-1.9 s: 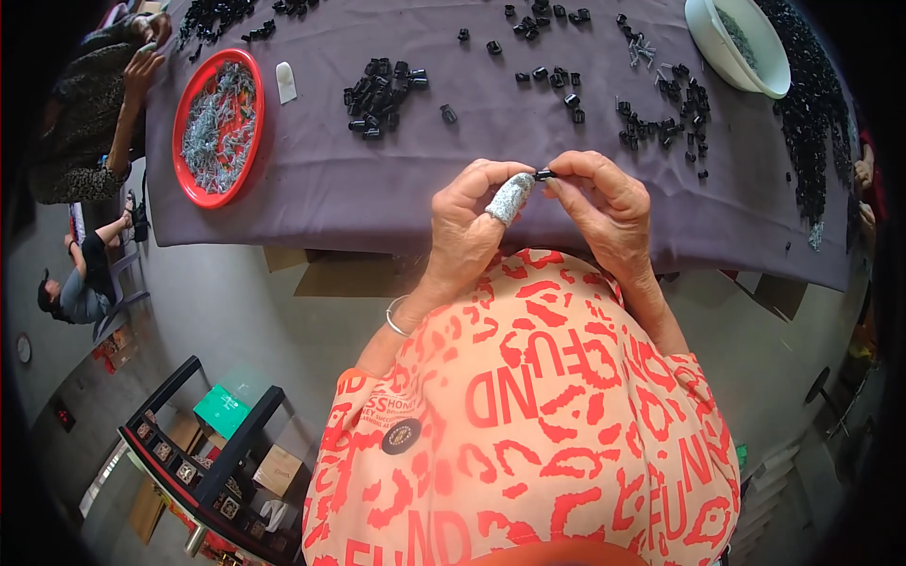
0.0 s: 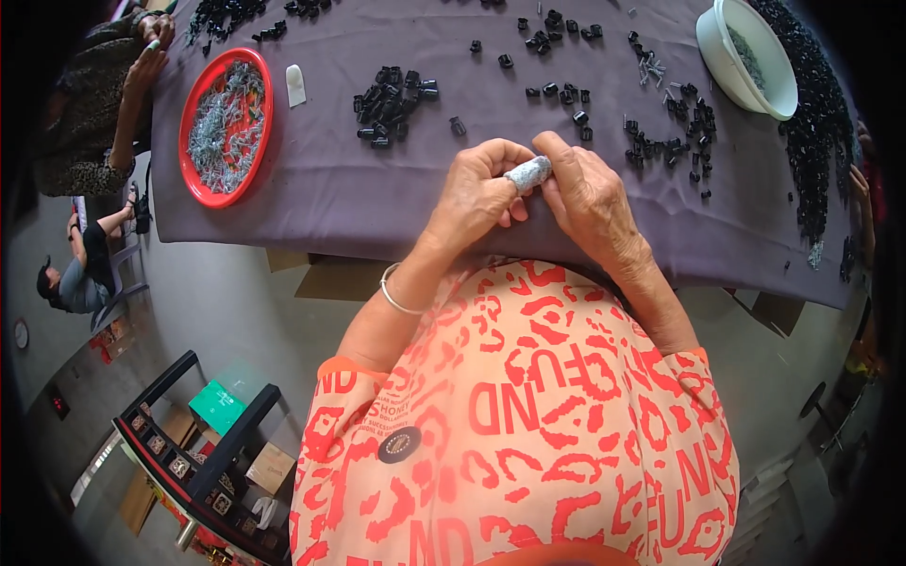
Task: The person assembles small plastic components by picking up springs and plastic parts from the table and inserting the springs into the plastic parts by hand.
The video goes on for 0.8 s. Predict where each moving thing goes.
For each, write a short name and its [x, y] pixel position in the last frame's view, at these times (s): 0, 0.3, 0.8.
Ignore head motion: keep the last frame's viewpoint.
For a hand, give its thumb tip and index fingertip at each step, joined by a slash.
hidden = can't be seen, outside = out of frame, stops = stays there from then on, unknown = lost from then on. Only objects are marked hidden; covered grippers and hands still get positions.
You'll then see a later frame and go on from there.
left hand: [534, 170]/[538, 167] [543, 169]/[539, 168] [528, 188]/[525, 158]
right hand: [549, 175]/[543, 139] [550, 180]/[536, 137] [471, 196]/[462, 142]

